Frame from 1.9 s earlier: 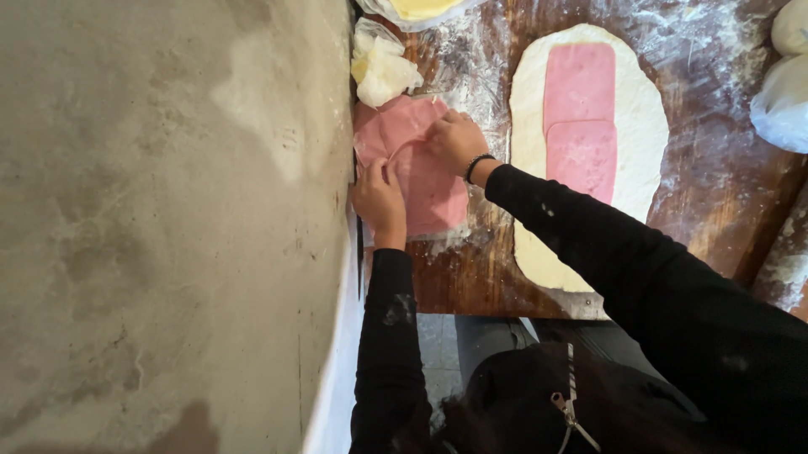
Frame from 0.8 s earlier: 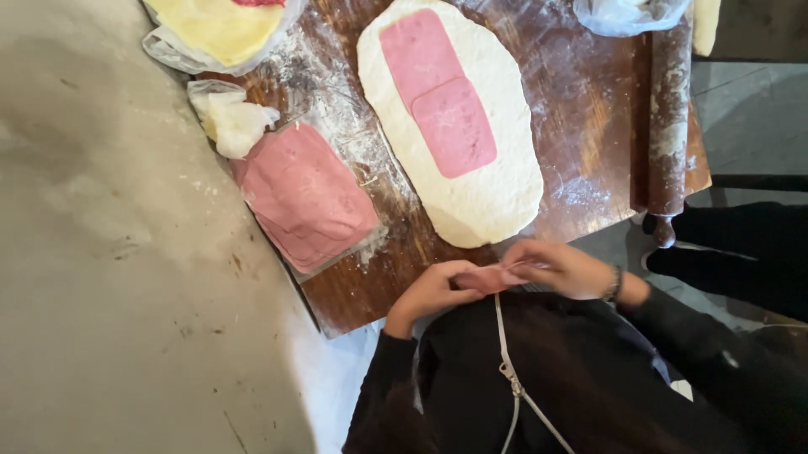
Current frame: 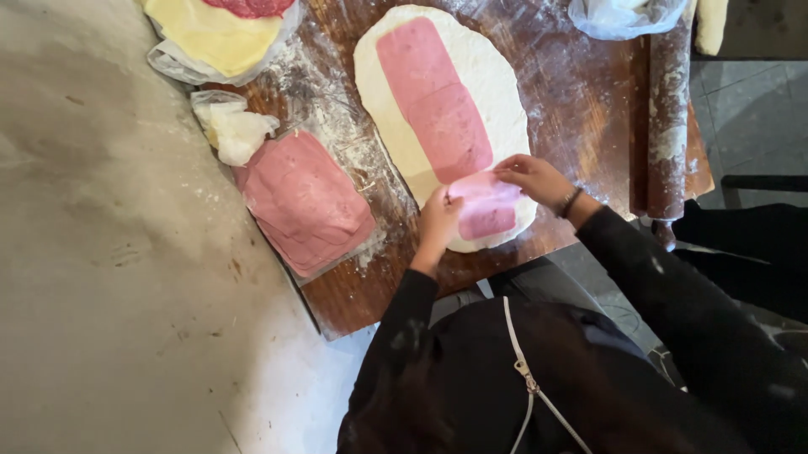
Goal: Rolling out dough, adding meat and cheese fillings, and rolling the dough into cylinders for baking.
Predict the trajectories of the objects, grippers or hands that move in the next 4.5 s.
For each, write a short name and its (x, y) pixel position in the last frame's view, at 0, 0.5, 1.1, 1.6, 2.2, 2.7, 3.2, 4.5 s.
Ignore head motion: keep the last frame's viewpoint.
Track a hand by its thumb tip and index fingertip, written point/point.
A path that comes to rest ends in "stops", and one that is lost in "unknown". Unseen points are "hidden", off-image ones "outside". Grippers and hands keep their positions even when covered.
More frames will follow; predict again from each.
ham slice: (485, 204) (474, 190) stops
black-handled knife: hidden hidden hidden outside outside outside (702, 104) (490, 164)
white cheese strip: hidden hidden hidden hidden hidden outside (665, 62) (468, 159)
left hand: (464, 201)/(457, 191) (453, 185)/(431, 168) (452, 236)/(435, 220) (441, 227)/(429, 218) (694, 8)/outside outside (641, 47)/(641, 34) (447, 134)/(457, 124)
right hand: (500, 174)/(495, 171) (485, 161)/(491, 136) (452, 211)/(456, 165) (587, 59)/(605, 33) outside (786, 117)/(795, 106) (691, 127)/(696, 106) (519, 180)/(503, 208)

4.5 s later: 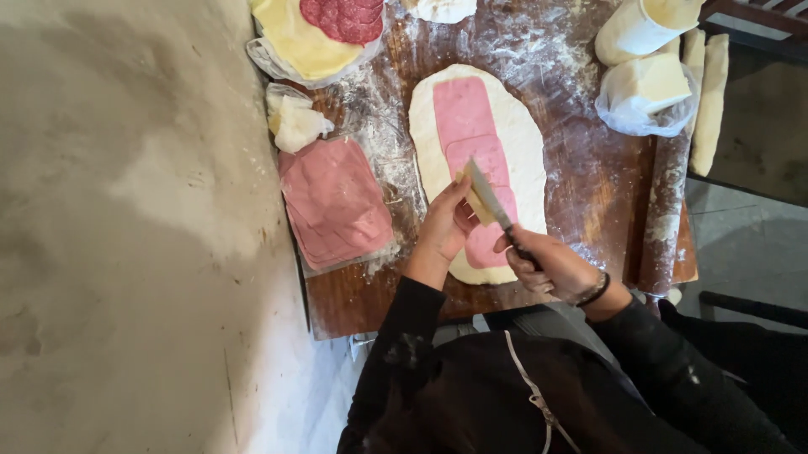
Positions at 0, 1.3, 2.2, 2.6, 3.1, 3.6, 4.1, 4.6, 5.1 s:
black-handled knife: (496, 209) (465, 83) (723, 85) (734, 54) (743, 82) (731, 60) (703, 68) (689, 86) (706, 107)
white cheese strip: (478, 204) (447, 90) (492, 83) stops
white cheese strip: hidden (440, 164) (498, 136) stops
left hand: (464, 180)/(474, 175) (449, 164)/(438, 170) (601, 115)/(577, 90) (682, 99)/(677, 46) (679, 98)/(669, 41) (663, 101)/(676, 42) (684, 98)/(691, 34) (676, 102)/(692, 39) (666, 109)/(686, 42)
right hand: (518, 229)/(501, 251) (451, 98)/(464, 80) (715, 119)/(726, 116) (722, 83)/(716, 98) (730, 117)/(734, 118) (725, 90)/(731, 105) (711, 108)/(707, 111) (688, 117)/(684, 121) (675, 141)/(675, 148)

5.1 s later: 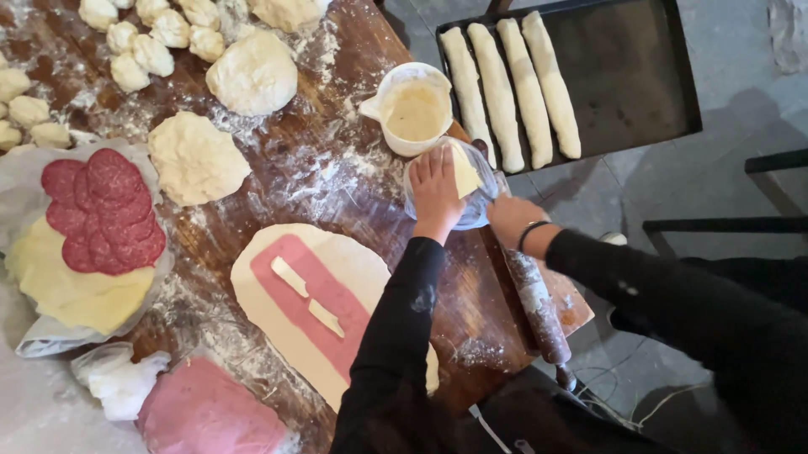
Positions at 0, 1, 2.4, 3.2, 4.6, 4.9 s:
black-handled knife: (500, 183) (497, 192) (541, 108) (475, 235) outside outside
white cheese slab: hidden (482, 170) (492, 149) (442, 267) outside outside
left hand: (470, 196)/(447, 144) (464, 204)/(453, 149) (461, 200)/(436, 148) (422, 265)/(437, 244) outside/(358, 426) outside/(342, 418)
right hand: (495, 217)/(500, 218) (489, 214)/(499, 215) (505, 151)/(527, 140) (478, 269)/(494, 259) (408, 453)/(426, 439) outside

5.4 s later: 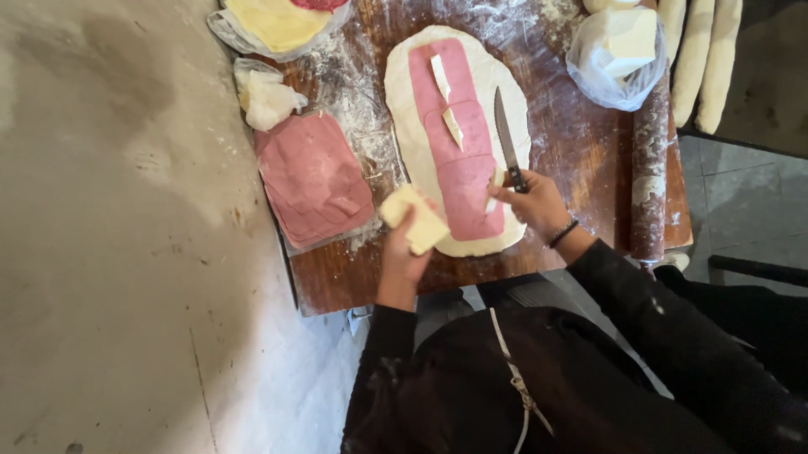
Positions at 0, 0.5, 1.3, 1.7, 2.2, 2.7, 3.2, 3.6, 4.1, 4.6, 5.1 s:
black-handled knife: (506, 141) (486, 178) (672, 153) (635, 175) (644, 144) (628, 136) (642, 114) stops
white cheese slab: (415, 219) (418, 245) (624, 57) (633, 66) (634, 48) stops
white cheese strip: (494, 190) (473, 203) (467, 198) stops
salami slices on plastic sheet: (321, 4) (321, 4) (321, 4) (321, 4) (321, 4) (321, 4) (321, 4) (321, 4) outside outside (329, 199)
left hand: (419, 210)/(424, 195) (416, 233)/(417, 226) (641, 49)/(626, 50) (650, 41)/(607, 51) (611, 69)/(577, 75) (493, 180)/(479, 183) (352, 79)/(347, 84) outside/(257, 5) outside outside (306, 235)/(298, 238)
right hand: (491, 193)/(492, 193) (467, 200)/(481, 177) (665, 159)/(681, 165) (632, 190)/(675, 176) (677, 137)/(687, 132) (633, 135)/(653, 110) (482, 136)/(484, 119) (499, 180)/(502, 169) (505, 195)/(509, 188) (497, 193)/(503, 185) (415, 135)/(417, 125)

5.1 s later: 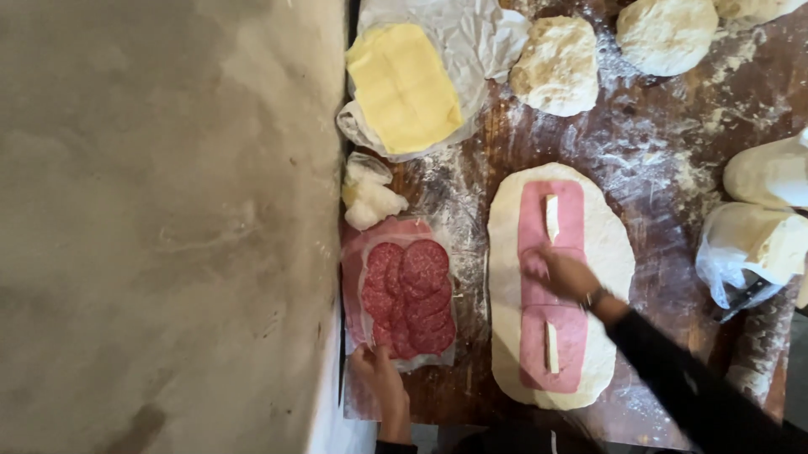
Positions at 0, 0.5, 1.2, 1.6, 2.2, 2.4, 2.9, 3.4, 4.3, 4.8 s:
salami slices on plastic sheet: (408, 298) (416, 284) stops
thin yellow cheese slice: hidden hidden hidden hidden hidden hidden (387, 60) (390, 62) (581, 243) (542, 254)
left hand: (381, 344)/(368, 340) (425, 212)/(404, 199) (427, 137)/(397, 112) (424, 130)/(384, 105) (425, 131)/(381, 105) (425, 130)/(381, 103) (423, 127)/(379, 102) (423, 127)/(381, 104) (422, 134)/(380, 104) (418, 131)/(374, 102)
right hand: (528, 272)/(530, 256) (423, 99)/(452, 75) (408, 116)/(404, 87) (395, 59)/(391, 42) (394, 62)/(391, 48) (383, 57)/(383, 41) (381, 51)/(386, 43) (390, 68)/(385, 55) (585, 234)/(580, 227) (512, 172)/(514, 146)

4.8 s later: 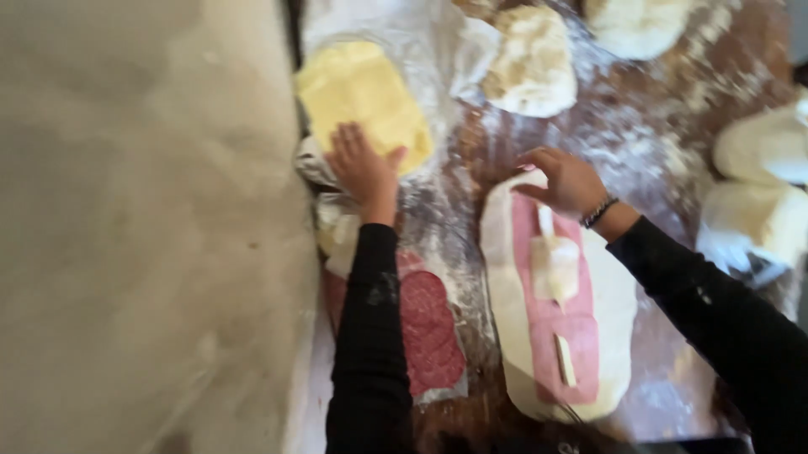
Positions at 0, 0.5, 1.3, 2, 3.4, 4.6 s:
thin yellow cheese slice: hidden hidden (378, 82) (376, 81) (615, 306) (604, 360)
rolled-out oval dough sheet: (558, 296) (558, 296) (558, 296) (558, 296) (558, 296) (610, 323)
left hand: (404, 148)/(351, 121) (397, 149)/(346, 121) (397, 148)/(344, 123) (399, 148)/(346, 122) (476, 315)/(446, 287) (575, 381)/(559, 382)
right hand: (514, 192)/(514, 162) (398, 121)/(384, 92) (375, 81)/(382, 66) (378, 79)/(389, 73) (615, 318)/(624, 290) (548, 255)/(520, 240)

